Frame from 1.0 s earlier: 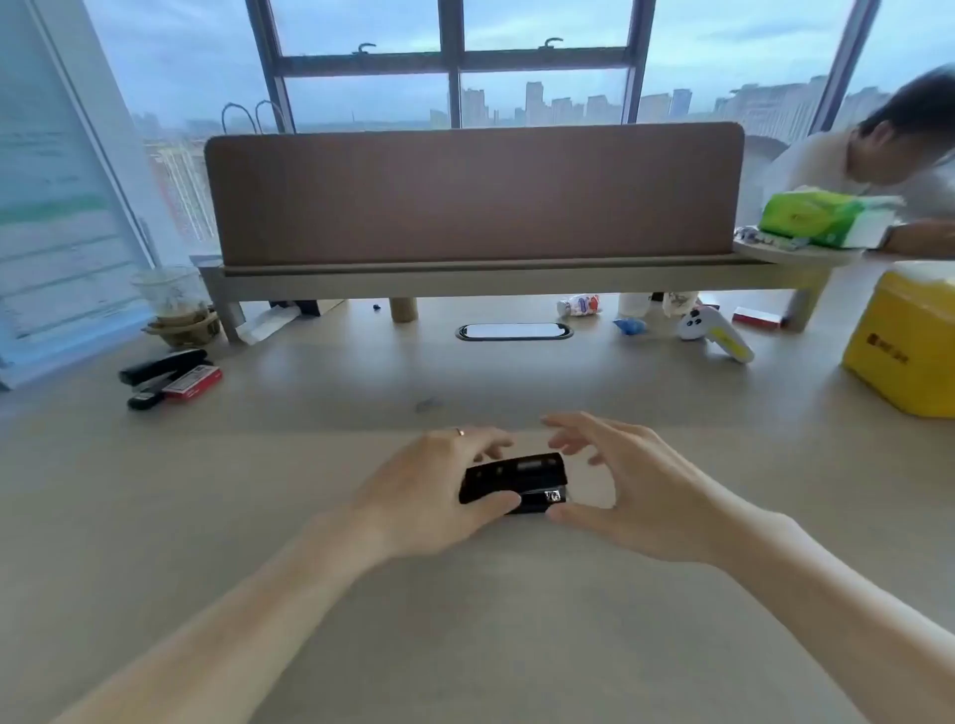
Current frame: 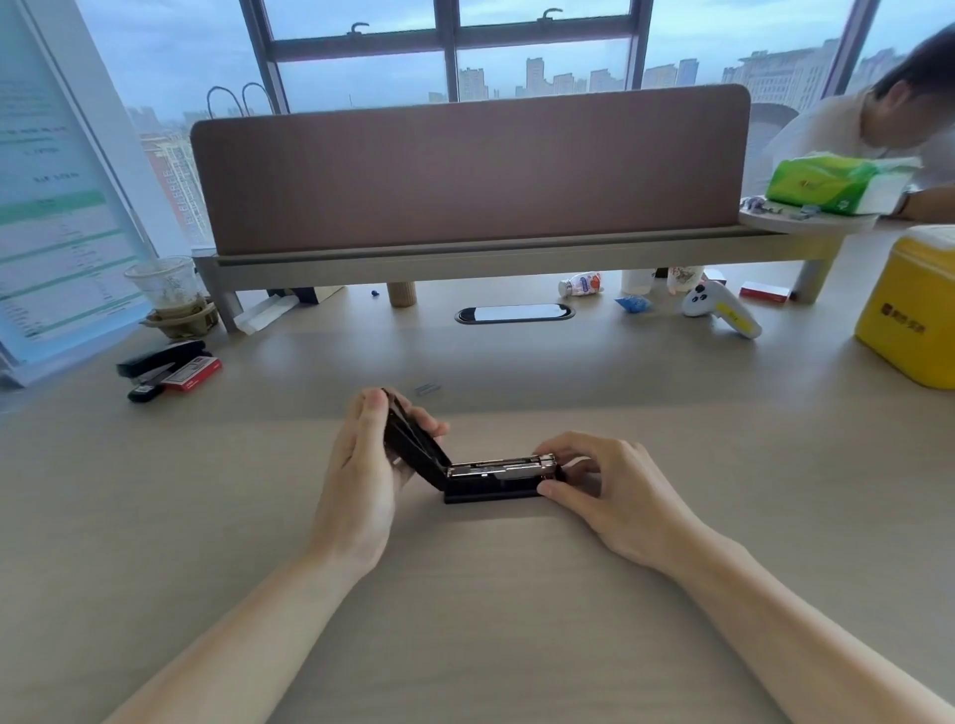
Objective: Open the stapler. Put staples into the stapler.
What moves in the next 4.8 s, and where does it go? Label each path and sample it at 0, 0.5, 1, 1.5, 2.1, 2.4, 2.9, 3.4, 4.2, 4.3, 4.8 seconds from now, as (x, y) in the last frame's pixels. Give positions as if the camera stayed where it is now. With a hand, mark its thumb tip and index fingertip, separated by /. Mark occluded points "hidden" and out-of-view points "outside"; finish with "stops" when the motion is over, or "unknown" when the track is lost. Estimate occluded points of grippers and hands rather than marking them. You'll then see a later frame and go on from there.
strip of silver staples: (427, 390) (427, 390) (427, 390) (427, 390) (460, 389) (499, 433) (502, 437) (501, 434) (502, 458) stops
left hand: (374, 392)/(407, 415) (395, 447)/(413, 433) (443, 478)/(446, 463) (426, 394)/(416, 377) (446, 394)/(457, 377) (489, 442)/(508, 423) (494, 446)/(509, 424) (499, 445)/(500, 433) (494, 460)/(503, 456) stops
right hand: (546, 486)/(538, 463) (544, 489)/(536, 467) (545, 490)/(538, 470) (537, 488)/(535, 446) (543, 462)/(538, 439) (531, 415)/(529, 425) (518, 424)/(512, 446) (514, 436)/(510, 438) (542, 483)/(538, 468) (544, 479)/(540, 469) (550, 474)/(551, 460)

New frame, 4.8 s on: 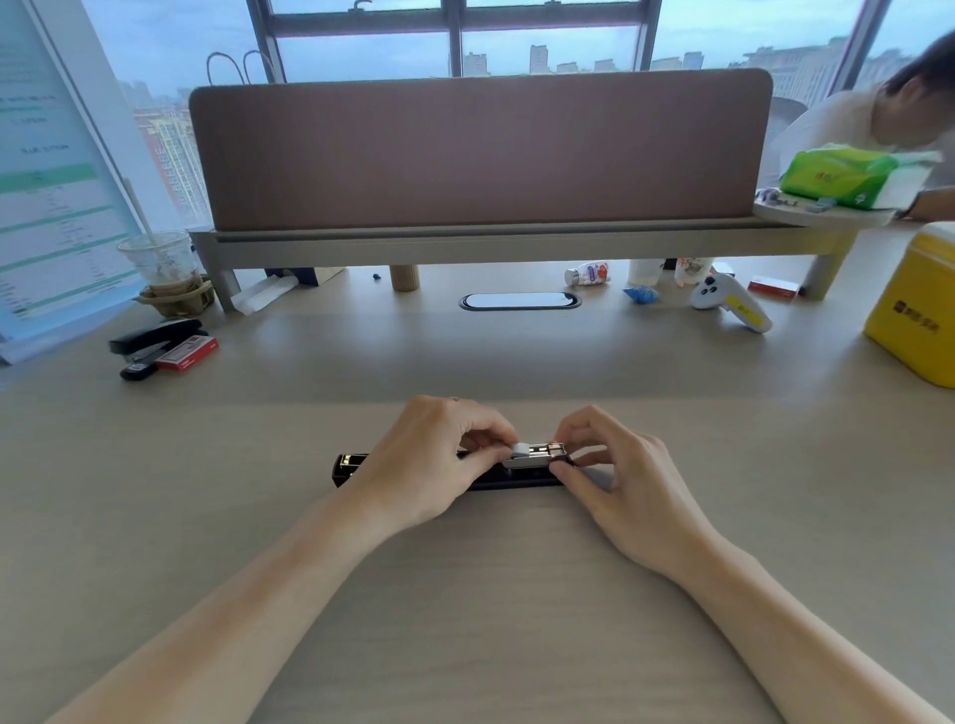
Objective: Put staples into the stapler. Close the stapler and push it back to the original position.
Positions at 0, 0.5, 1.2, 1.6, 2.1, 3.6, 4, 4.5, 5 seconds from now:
black stapler: (507, 470) (514, 465) (502, 467) (495, 468) (519, 456) (488, 449) (444, 419) (442, 317) (450, 303)
left hand: (507, 448)/(519, 448) (516, 459)/(514, 450) (475, 489)/(465, 441) (423, 477)/(440, 456) (536, 477)/(536, 433) (467, 466)/(453, 442) (428, 436)/(406, 423) (430, 332)/(420, 319) (445, 320)/(432, 309)
right hand: (560, 464)/(563, 449) (561, 462)/(565, 447) (563, 463)/(567, 449) (560, 465)/(566, 446) (559, 462)/(573, 418) (516, 480)/(534, 399) (484, 452)/(506, 386) (477, 426)/(494, 364) (476, 423)/(491, 365)

